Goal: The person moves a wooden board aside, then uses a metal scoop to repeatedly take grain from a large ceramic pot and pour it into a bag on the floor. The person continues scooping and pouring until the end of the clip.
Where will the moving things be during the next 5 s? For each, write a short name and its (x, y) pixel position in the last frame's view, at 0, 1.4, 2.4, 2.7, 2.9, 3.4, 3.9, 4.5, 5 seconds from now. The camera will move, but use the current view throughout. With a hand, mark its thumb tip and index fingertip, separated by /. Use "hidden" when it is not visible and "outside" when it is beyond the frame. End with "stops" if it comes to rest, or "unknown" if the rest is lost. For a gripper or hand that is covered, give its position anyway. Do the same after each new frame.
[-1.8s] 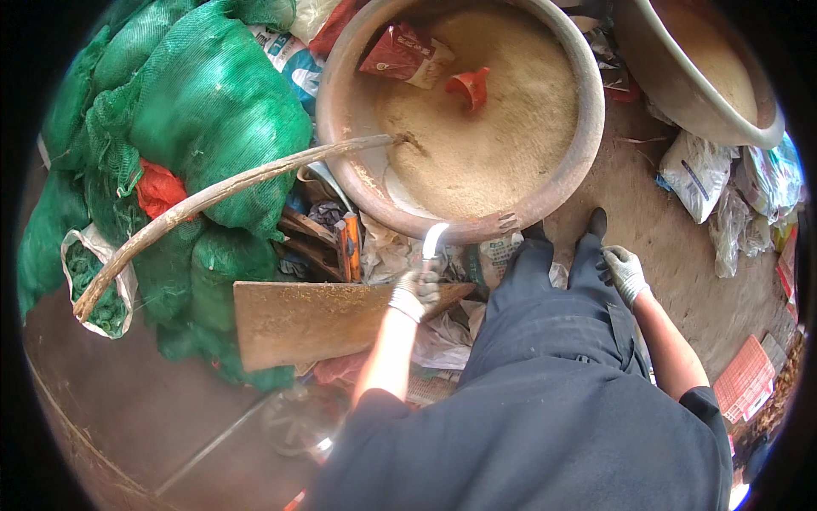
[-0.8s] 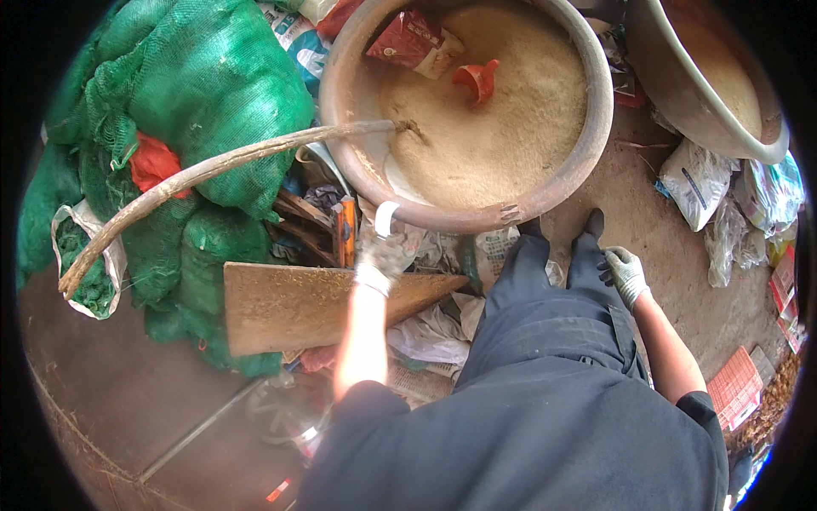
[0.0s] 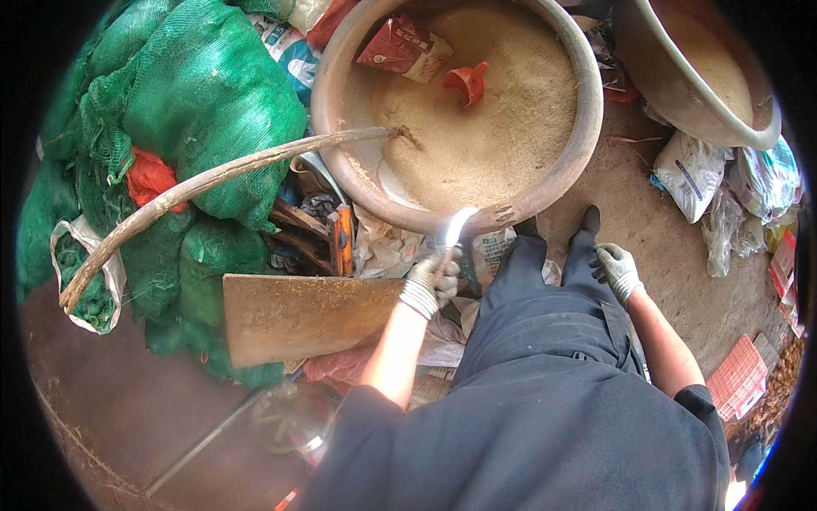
small curved knife: (451, 241) (342, 210) (388, 231) (477, 247) (379, 238) (406, 237) (397, 239) (462, 262) (338, 215)
left hand: (443, 248)/(457, 256) (353, 221)/(349, 224) (388, 245)/(386, 246) (472, 252)/(482, 261) (379, 239)/(386, 246) (405, 250)/(404, 251) (395, 245)/(402, 247) (466, 276)/(459, 275) (336, 221)/(346, 226)

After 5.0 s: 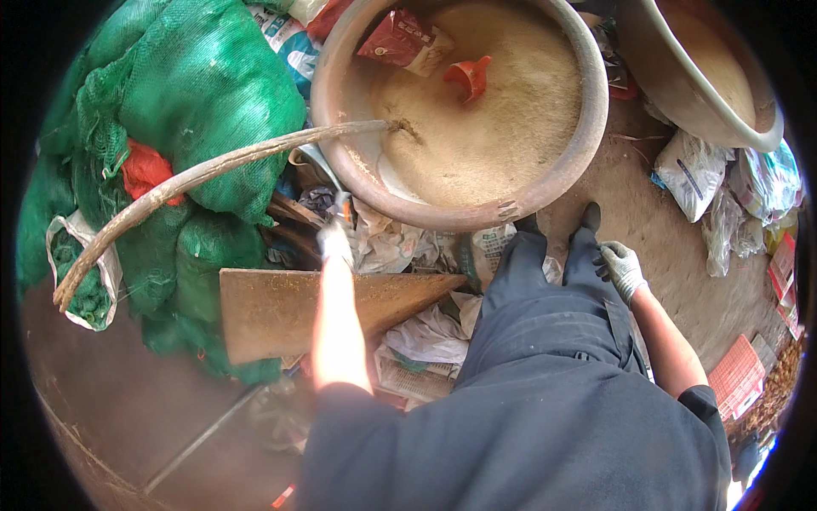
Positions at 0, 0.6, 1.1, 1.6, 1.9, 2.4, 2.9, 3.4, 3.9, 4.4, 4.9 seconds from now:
small curved knife: (340, 207) (502, 256) (329, 203) (507, 258) (399, 230) (418, 233) (375, 226) (445, 242) (378, 224) (461, 244) (381, 219)
left hand: (338, 212)/(348, 218) (495, 264)/(496, 274) (331, 206)/(340, 216) (498, 269)/(502, 280) (401, 239)/(406, 240) (415, 245)/(415, 242) (373, 224)/(383, 234) (442, 256)/(443, 251) (371, 224)/(383, 232) (458, 261)/(456, 263) (379, 220)/(387, 224)

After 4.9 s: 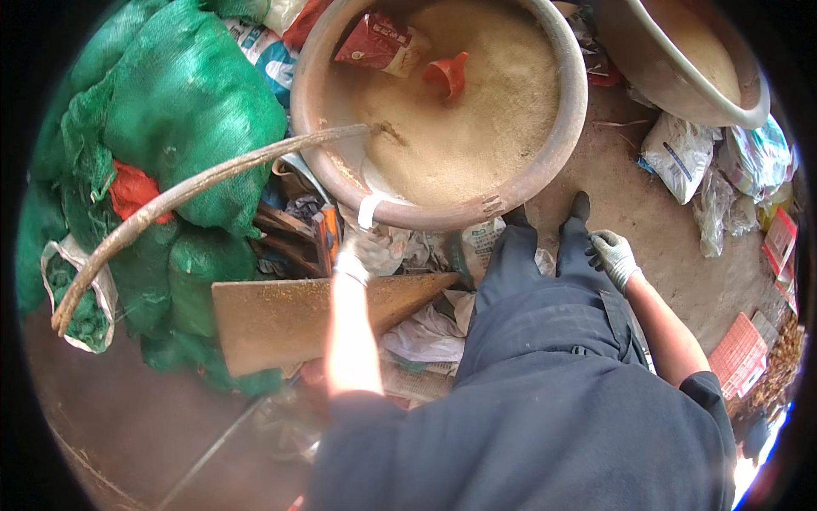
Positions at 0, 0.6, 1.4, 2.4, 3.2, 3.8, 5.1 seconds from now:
small curved knife: (365, 224) (510, 256) (398, 231) (435, 235) (347, 210) (413, 234) (308, 202)
left hand: (364, 224)/(371, 228) (503, 262)/(503, 266) (399, 239)/(394, 243) (434, 244)/(428, 246) (349, 220)/(345, 225) (403, 241)/(416, 244) (316, 207)/(320, 214)

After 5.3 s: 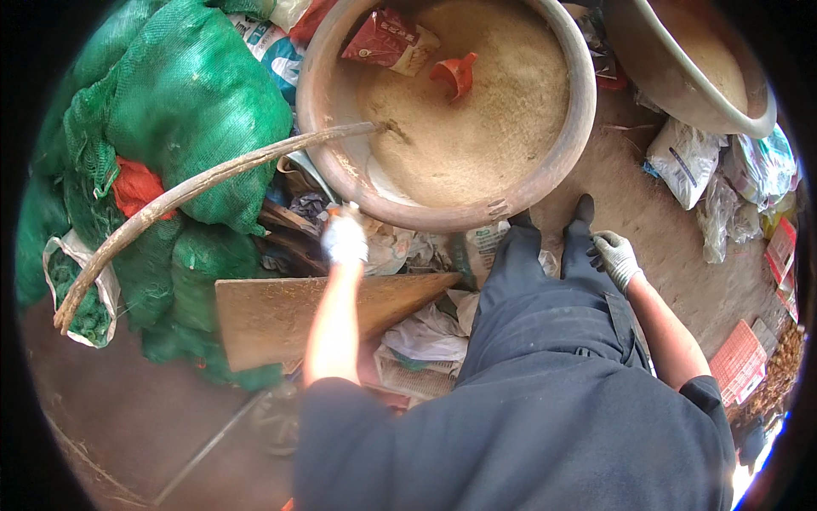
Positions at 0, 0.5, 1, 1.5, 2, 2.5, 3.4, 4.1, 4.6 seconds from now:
small curved knife: (352, 204) (470, 236) (333, 193) (476, 252) (314, 203) (481, 258) (449, 254) (342, 199) (450, 227)
left hand: (354, 215)/(346, 218) (465, 246)/(472, 252) (339, 203)/(335, 206) (468, 261)/(470, 262) (324, 210)/(325, 212) (475, 269)/(475, 266) (441, 264)/(438, 263) (347, 209)/(343, 214) (440, 236)/(456, 238)

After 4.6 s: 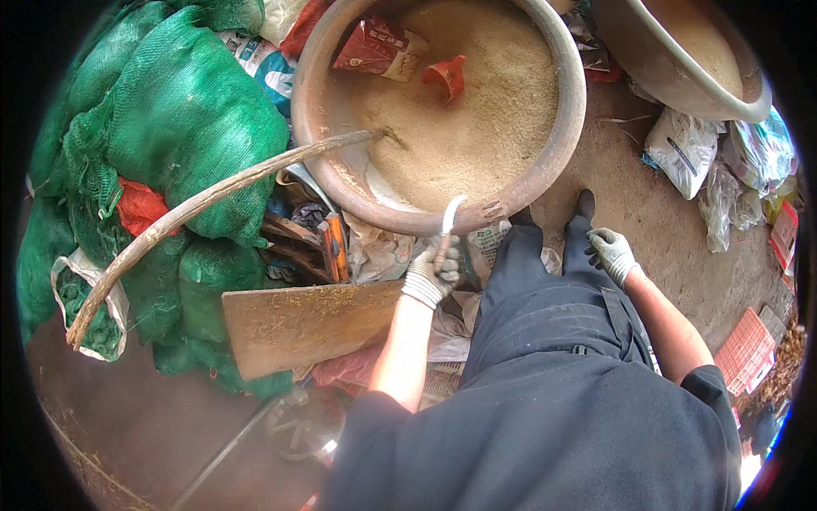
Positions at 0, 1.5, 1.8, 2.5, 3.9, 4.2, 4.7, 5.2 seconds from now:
small curved knife: (446, 231) (340, 197) (449, 238) (341, 210) (468, 233) (365, 232) (430, 241) (390, 240)
left hand: (437, 241)/(453, 242) (343, 207)/(340, 209) (438, 251)/(437, 239) (343, 224)/(339, 220) (461, 251)/(468, 244) (363, 235)/(371, 238) (435, 259)/(431, 250) (385, 246)/(396, 249)
right hand: (590, 234)/(586, 236) (599, 226)/(595, 227) (594, 234)/(589, 235) (594, 233)/(589, 234) (592, 232)/(588, 234) (597, 231)/(593, 232) (596, 239)/(592, 240) (610, 229)/(606, 230)

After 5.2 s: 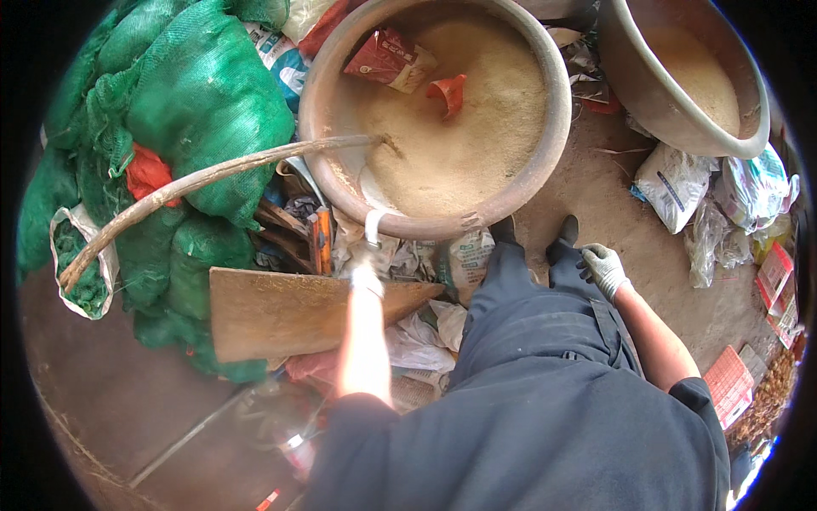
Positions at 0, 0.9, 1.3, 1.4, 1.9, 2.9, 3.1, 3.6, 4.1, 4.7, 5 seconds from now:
small curved knife: (371, 239) (342, 215) (349, 222) (359, 229) (381, 238) (401, 241) (318, 212) (450, 260) (320, 207) (418, 247) (315, 232)
left hand: (367, 244)/(377, 248) (348, 225)/(341, 220) (345, 232)/(341, 227) (362, 243)/(358, 240) (375, 243)/(386, 245) (393, 243)/(404, 246) (319, 217)/(327, 220) (432, 261)/(432, 250) (326, 213)/(327, 212) (413, 257)/(427, 257) (323, 234)/(326, 235)
right hand: (583, 250)/(579, 251) (595, 245)/(590, 248) (552, 247)/(548, 248) (549, 248)/(546, 249) (560, 252)/(556, 253) (571, 247)/(567, 250) (568, 246)/(564, 248) (562, 255)/(559, 257) (572, 252)/(569, 254) stops

